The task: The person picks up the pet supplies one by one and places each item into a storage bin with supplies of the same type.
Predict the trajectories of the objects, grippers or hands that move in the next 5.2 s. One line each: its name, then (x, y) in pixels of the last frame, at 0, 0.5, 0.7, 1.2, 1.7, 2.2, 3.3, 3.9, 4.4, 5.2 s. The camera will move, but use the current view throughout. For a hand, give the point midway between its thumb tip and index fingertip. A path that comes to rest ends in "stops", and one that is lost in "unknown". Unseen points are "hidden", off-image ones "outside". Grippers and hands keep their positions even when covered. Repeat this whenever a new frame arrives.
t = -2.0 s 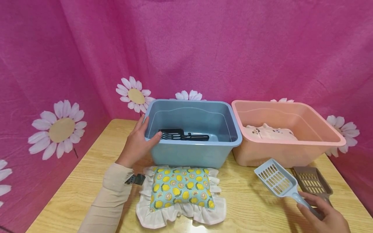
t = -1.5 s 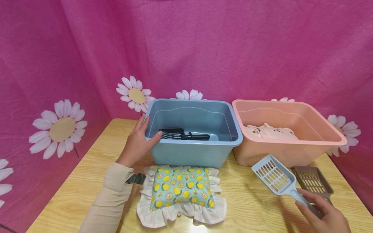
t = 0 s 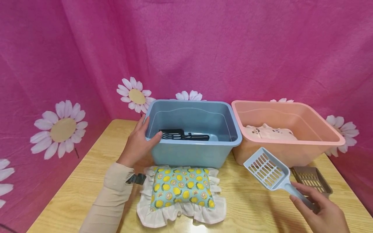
light blue litter scoop: (273, 173) (272, 172) (271, 171) (270, 166) (271, 159) (265, 155) (241, 138) (233, 130) (229, 127) (217, 120)
right hand: (289, 185) (289, 183) (288, 182) (287, 177) (287, 169) (282, 165) (261, 148) (252, 138) (250, 134) (236, 125)

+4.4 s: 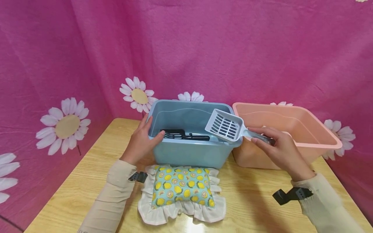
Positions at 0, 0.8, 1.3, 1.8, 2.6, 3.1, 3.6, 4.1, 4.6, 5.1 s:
light blue litter scoop: (231, 127) (218, 121) (209, 120) (201, 119) (191, 118) (185, 120) (182, 125) (181, 126) (181, 130) (182, 133)
right hand: (251, 135) (237, 126) (227, 126) (220, 123) (211, 121) (205, 121) (201, 124) (199, 125) (199, 128) (198, 129)

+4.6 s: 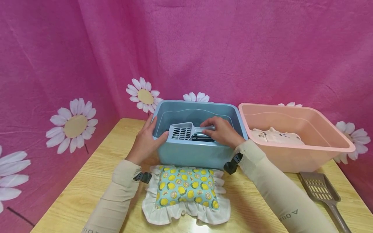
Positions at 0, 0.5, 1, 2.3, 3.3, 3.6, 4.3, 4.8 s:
right hand: (204, 129) (203, 130) (202, 131) (200, 130) (209, 126) (217, 126) (229, 134) (238, 139)

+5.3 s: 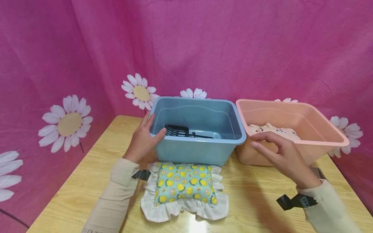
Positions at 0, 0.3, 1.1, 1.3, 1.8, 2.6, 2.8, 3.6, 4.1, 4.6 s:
right hand: (251, 142) (261, 143) (277, 151) (280, 153) (290, 155) (303, 159) (309, 160) (320, 170) (324, 173) (324, 179)

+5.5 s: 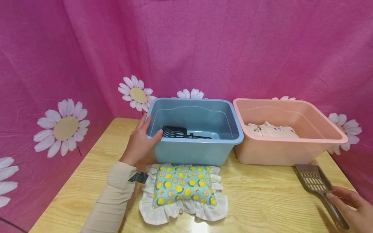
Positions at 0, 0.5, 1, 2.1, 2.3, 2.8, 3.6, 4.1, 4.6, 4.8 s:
brown litter scoop: (316, 184) (316, 184) (316, 184) (317, 183) (317, 183) (316, 182) (313, 180) (312, 179) (306, 178) (303, 178)
right hand: (324, 186) (332, 190) (332, 194) (325, 195) (329, 194) unknown

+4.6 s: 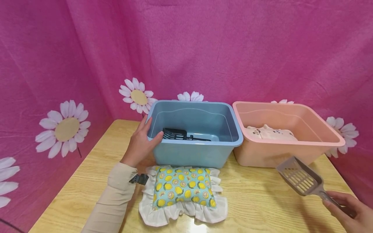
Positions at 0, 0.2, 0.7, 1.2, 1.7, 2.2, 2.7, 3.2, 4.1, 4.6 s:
brown litter scoop: (305, 180) (302, 179) (297, 175) (292, 164) (287, 154) (281, 149) (277, 143) (269, 139) (243, 130) (236, 129)
right hand: (321, 192) (319, 191) (315, 186) (313, 174) (308, 163) (302, 158) (296, 153) (287, 149) (262, 139) (254, 136)

